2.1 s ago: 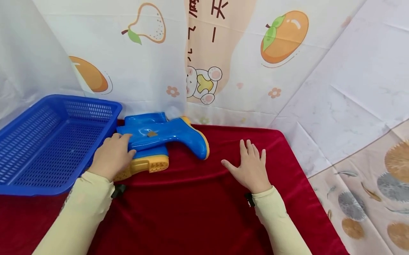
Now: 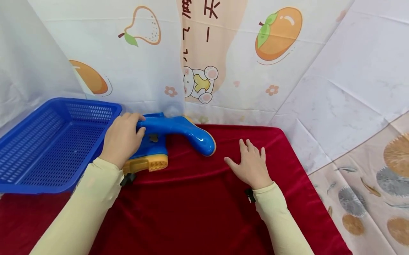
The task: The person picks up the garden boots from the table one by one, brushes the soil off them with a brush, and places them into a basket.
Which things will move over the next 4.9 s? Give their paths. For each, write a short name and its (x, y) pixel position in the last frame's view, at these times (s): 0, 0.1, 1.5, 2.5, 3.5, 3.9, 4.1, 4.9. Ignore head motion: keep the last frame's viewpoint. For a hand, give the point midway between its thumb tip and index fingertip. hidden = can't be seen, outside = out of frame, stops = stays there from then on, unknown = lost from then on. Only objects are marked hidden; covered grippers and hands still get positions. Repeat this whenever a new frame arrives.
blue rubber boot with yellow sole: (170, 127) (168, 128) (169, 128) (169, 125) (178, 131) (185, 128) (185, 127) (197, 144)
left hand: (141, 124) (137, 129) (133, 132) (133, 117) (150, 121) (156, 120) (163, 117) (176, 137)

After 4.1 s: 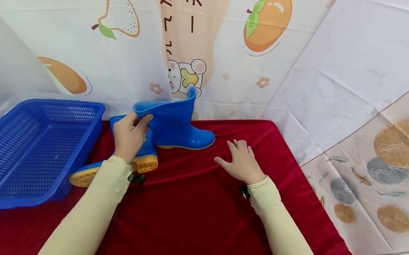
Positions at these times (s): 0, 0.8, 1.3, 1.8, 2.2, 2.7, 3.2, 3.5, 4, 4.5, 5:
blue rubber boot with yellow sole: (173, 125) (186, 143) (185, 139) (179, 136) (179, 136) (178, 136) (181, 139) (180, 140) (181, 143) (183, 144) (180, 140)
pink scrubbing brush: hidden hidden hidden (244, 158) (244, 149) (214, 132) (193, 136) (193, 140) (192, 137) (189, 145) (194, 139)
left hand: (148, 117) (165, 137) (166, 145) (163, 137) (163, 138) (163, 138) (167, 141) (166, 140) (163, 134) (164, 138) (160, 130)
right hand: (221, 151) (224, 150) (231, 151) (243, 167) (246, 159) (217, 138) (195, 141) (196, 144) (198, 146) (196, 153) (199, 148)

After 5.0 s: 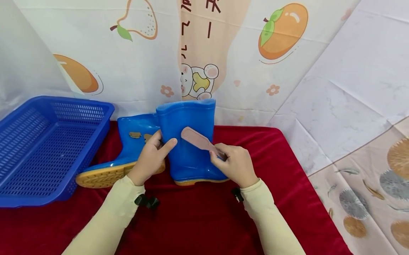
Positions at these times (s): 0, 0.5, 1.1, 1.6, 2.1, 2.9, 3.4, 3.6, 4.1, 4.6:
right hand: (210, 153) (205, 153) (211, 156) (209, 153) (208, 151) (209, 148) (207, 146) (207, 149) (209, 144) (207, 149)

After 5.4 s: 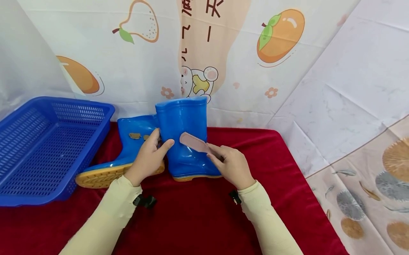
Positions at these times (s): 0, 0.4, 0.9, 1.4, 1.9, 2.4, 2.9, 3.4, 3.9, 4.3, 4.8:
blue rubber boot with yellow sole: (188, 141) (193, 144) (189, 142) (190, 142) (193, 145) (189, 140) (191, 142) (190, 143) (191, 144) (196, 144) (199, 141)
pink scrubbing brush: (204, 147) (204, 140) (204, 149) (203, 149) (205, 141) (204, 154) (205, 145) (202, 152) (228, 134) (243, 130) (252, 125)
left hand: (168, 134) (173, 137) (172, 136) (171, 137) (172, 137) (169, 136) (171, 137) (170, 135) (168, 140) (172, 135) (177, 113)
right hand: (205, 150) (207, 146) (207, 152) (205, 154) (207, 149) (206, 159) (207, 153) (209, 160) (228, 146) (243, 141) (250, 138)

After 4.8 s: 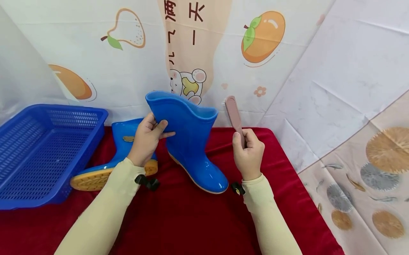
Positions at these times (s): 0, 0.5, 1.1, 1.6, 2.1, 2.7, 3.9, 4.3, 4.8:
blue rubber boot with yellow sole: (188, 141) (187, 149) (192, 146) (204, 139) (203, 141) (196, 132) (187, 136) stops
pink scrubbing brush: (237, 123) (227, 127) (222, 130) (227, 126) (224, 128) (223, 127) (213, 131) (211, 132) (208, 134)
left hand: (165, 115) (162, 132) (192, 144) (195, 132) (195, 131) (182, 134) (173, 139) stops
right hand: (236, 136) (227, 138) (222, 140) (227, 137) (223, 138) (222, 138) (214, 137) (212, 135) (209, 137)

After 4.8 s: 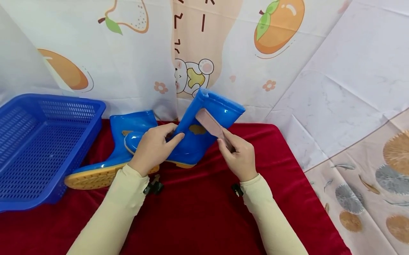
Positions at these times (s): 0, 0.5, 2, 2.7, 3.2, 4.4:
pink scrubbing brush: (217, 130) (215, 130) (213, 136) stops
left hand: (180, 137) (179, 129) (177, 124) (176, 121) (180, 123) (177, 121)
right hand: (218, 134) (217, 135) (215, 139) stops

